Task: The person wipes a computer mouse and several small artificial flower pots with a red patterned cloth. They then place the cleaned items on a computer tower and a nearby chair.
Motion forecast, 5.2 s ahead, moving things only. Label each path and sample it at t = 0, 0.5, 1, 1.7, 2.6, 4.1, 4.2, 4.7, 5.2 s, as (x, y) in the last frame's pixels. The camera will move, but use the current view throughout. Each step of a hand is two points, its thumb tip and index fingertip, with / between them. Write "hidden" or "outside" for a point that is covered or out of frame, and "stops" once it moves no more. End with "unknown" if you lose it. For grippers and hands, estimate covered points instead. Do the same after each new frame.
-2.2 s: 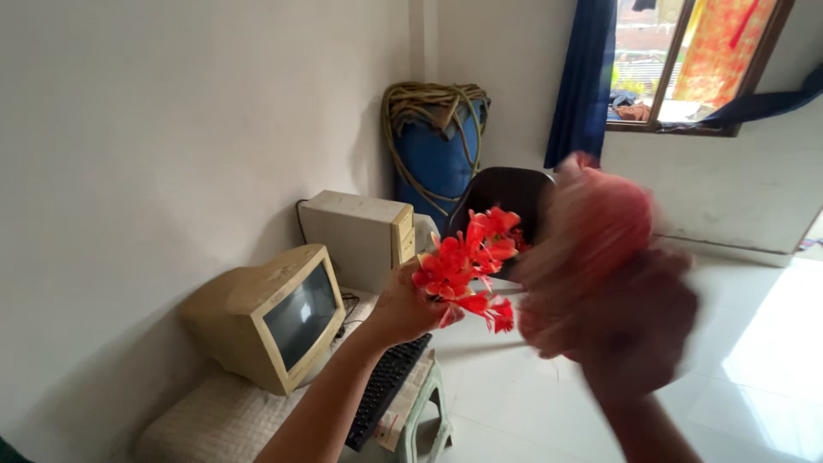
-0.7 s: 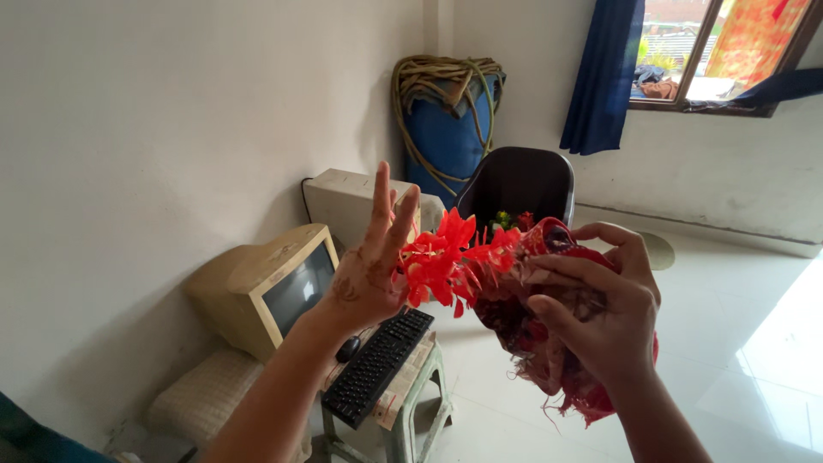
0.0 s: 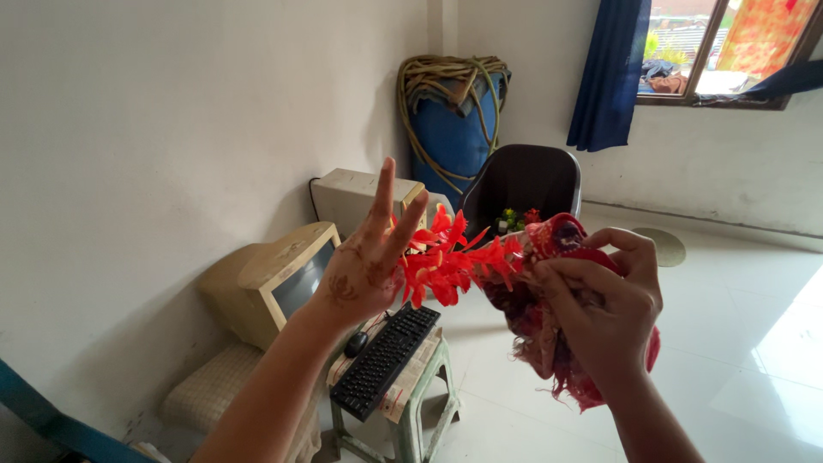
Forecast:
red patterned cloth: (559, 309) (687, 328) (610, 273) (524, 327) (538, 292) (564, 257) (576, 255) (532, 276) (530, 287)
tall red artificial flowers in white pot: (444, 261) (412, 244) (421, 249) (427, 260) (426, 264) (413, 257) (413, 259) (425, 258) (437, 271)
left hand: (387, 256)/(421, 188) (373, 254)/(382, 179) (386, 258)/(388, 182) (386, 277)/(395, 203) (384, 275)/(400, 210) (371, 267)/(397, 208) (364, 270)/(390, 206) (377, 264)/(411, 203) (393, 277)/(426, 216)
right hand: (541, 272)/(553, 262) (612, 263)/(623, 258) (636, 242)/(699, 212) (519, 280)/(516, 266) (537, 262)/(540, 259) (558, 238)/(566, 237) (574, 225)/(581, 227) (504, 267)/(516, 248) (525, 269)/(534, 263)

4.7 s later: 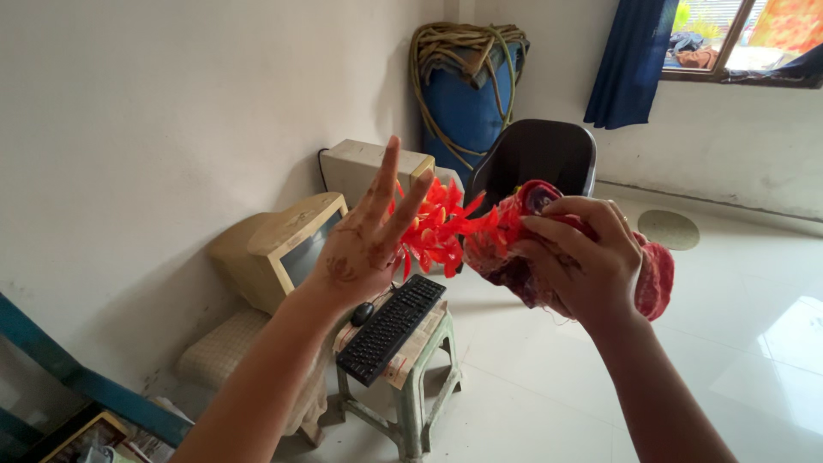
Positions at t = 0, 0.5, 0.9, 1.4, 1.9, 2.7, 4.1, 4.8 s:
red patterned cloth: (547, 251) (543, 262) (562, 245) (580, 318) (533, 258) (546, 268) (537, 346) (400, 255)
tall red artificial flowers in white pot: (437, 229) (449, 242) (457, 246) (456, 223) (463, 233) (488, 231) (416, 279) (242, 295)
left hand: (388, 234)/(426, 170) (404, 248)/(440, 185) (410, 258)/(446, 194) (446, 269)/(405, 174) (504, 267)/(481, 231) (493, 272)/(498, 269) (392, 291)/(423, 215) (248, 324)/(166, 228)
right hand: (518, 241)/(532, 222) (540, 244)/(549, 238) (608, 234)/(630, 236) (592, 295)/(603, 267) (536, 272)/(543, 252) (512, 284)/(544, 267) (534, 273)/(526, 271) (451, 251)/(439, 205)

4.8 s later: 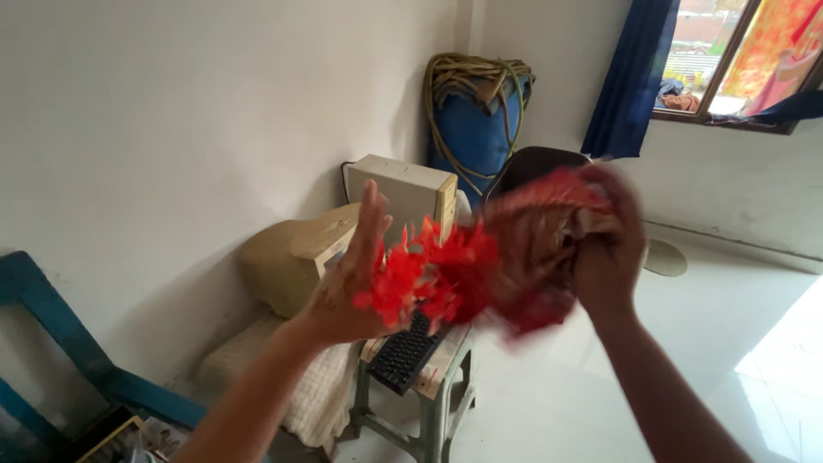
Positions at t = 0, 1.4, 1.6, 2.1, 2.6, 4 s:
red patterned cloth: (538, 251) (417, 324) (408, 312) (383, 260) hidden hidden
tall red artificial flowers in white pot: (422, 277) (284, 235) (286, 228) (270, 261) (325, 218) (428, 186)
left hand: (408, 307)/(377, 208) (306, 251)/(297, 242) (307, 239)/(281, 224) (287, 272)/(280, 266) (335, 228)/(327, 207) (365, 224)/(360, 209)
right hand: (586, 249)/(585, 206) (434, 328)/(427, 307) (413, 313)/(411, 295) (326, 269)/(321, 251) (324, 249)/(334, 228) (428, 204)/(433, 193)

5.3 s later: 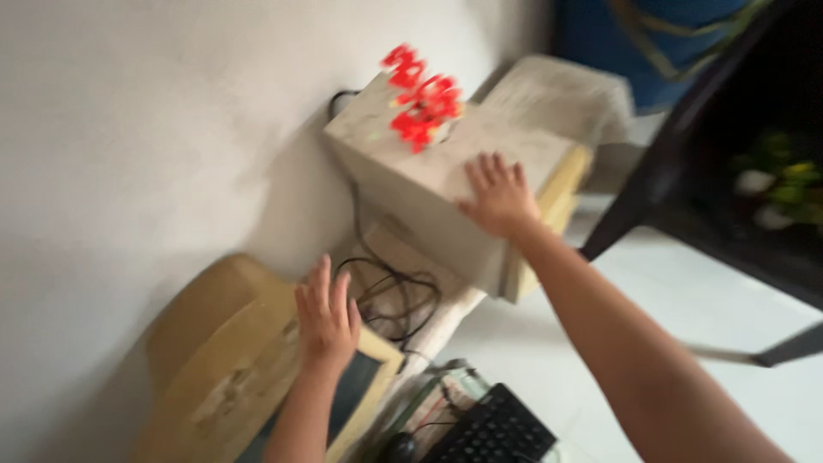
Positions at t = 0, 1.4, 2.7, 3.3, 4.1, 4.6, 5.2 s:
yellow-green artificial plant in white pot: (790, 193) (790, 193) outside outside outside outside hidden
left hand: (353, 301)/(345, 273) (815, 291)/(815, 247) outside/(612, 462) outside outside outside unknown
right hand: (459, 206)/(471, 161) outside outside outside outside unknown

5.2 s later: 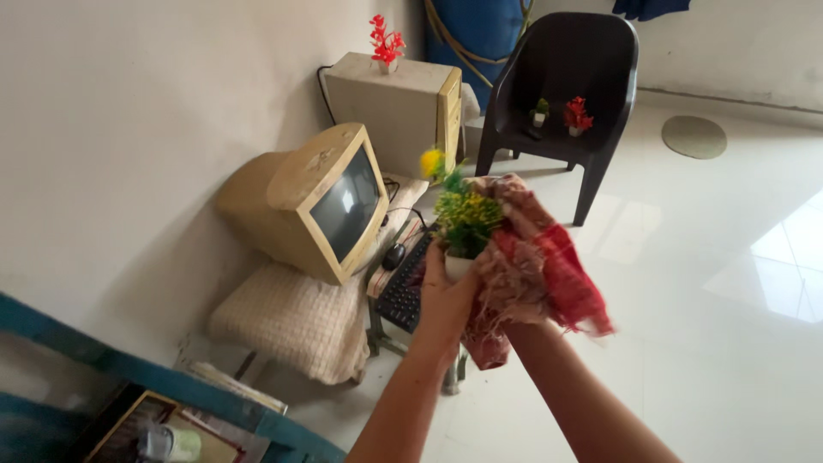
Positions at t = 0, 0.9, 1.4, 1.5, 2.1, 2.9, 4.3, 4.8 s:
red patterned cloth: (534, 268) (460, 255) (552, 252) (560, 251) (464, 247) (472, 176) (416, 251) (345, 216)
yellow-green artificial plant in white pot: (463, 221) (367, 250) (319, 224) (315, 212) (323, 265) (309, 216) (300, 163) (298, 147)
left hand: (482, 261)/(459, 236) (374, 289)/(318, 195) (318, 260)/(257, 172) (316, 260)/(250, 175) (326, 267)/(315, 207) (316, 241)/(276, 172) (299, 208)/(290, 168) (298, 198)/(349, 180)
right hand: (489, 214)/(504, 188) (484, 224)/(477, 193) (593, 250)/(588, 196) (611, 261)/(621, 197) (494, 238)/(466, 175) (448, 287)/(448, 270) (438, 269)/(422, 227) (345, 264)/(336, 206)

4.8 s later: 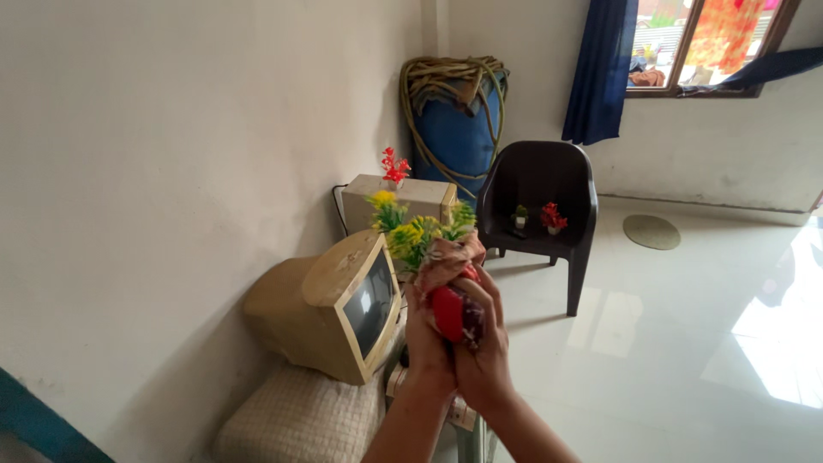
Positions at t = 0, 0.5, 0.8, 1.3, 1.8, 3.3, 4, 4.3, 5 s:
red patterned cloth: (454, 289) (499, 290) (497, 290) (496, 297) (519, 319) (548, 290) (538, 290) (582, 331) (485, 251)
yellow-green artificial plant in white pot: (414, 238) (446, 233) (448, 228) (423, 263) (435, 268) (463, 269) (462, 329) (419, 311) (339, 277)
left hand: (412, 278)/(450, 262) (434, 271)/(444, 251) (442, 264)/(460, 261) (404, 275)/(456, 264) (412, 286)/(458, 269) (434, 301)/(438, 264) (415, 304)/(441, 277) (378, 288)/(390, 262) (337, 328)/(338, 290)
right hand: (460, 328)/(459, 279) (505, 286)/(494, 274) (500, 283)/(510, 250) (506, 294)/(514, 254) (535, 322)/(534, 294) (517, 325)/(534, 298) (585, 310)/(579, 275) (582, 306)/(584, 281) (485, 299)/(488, 283)

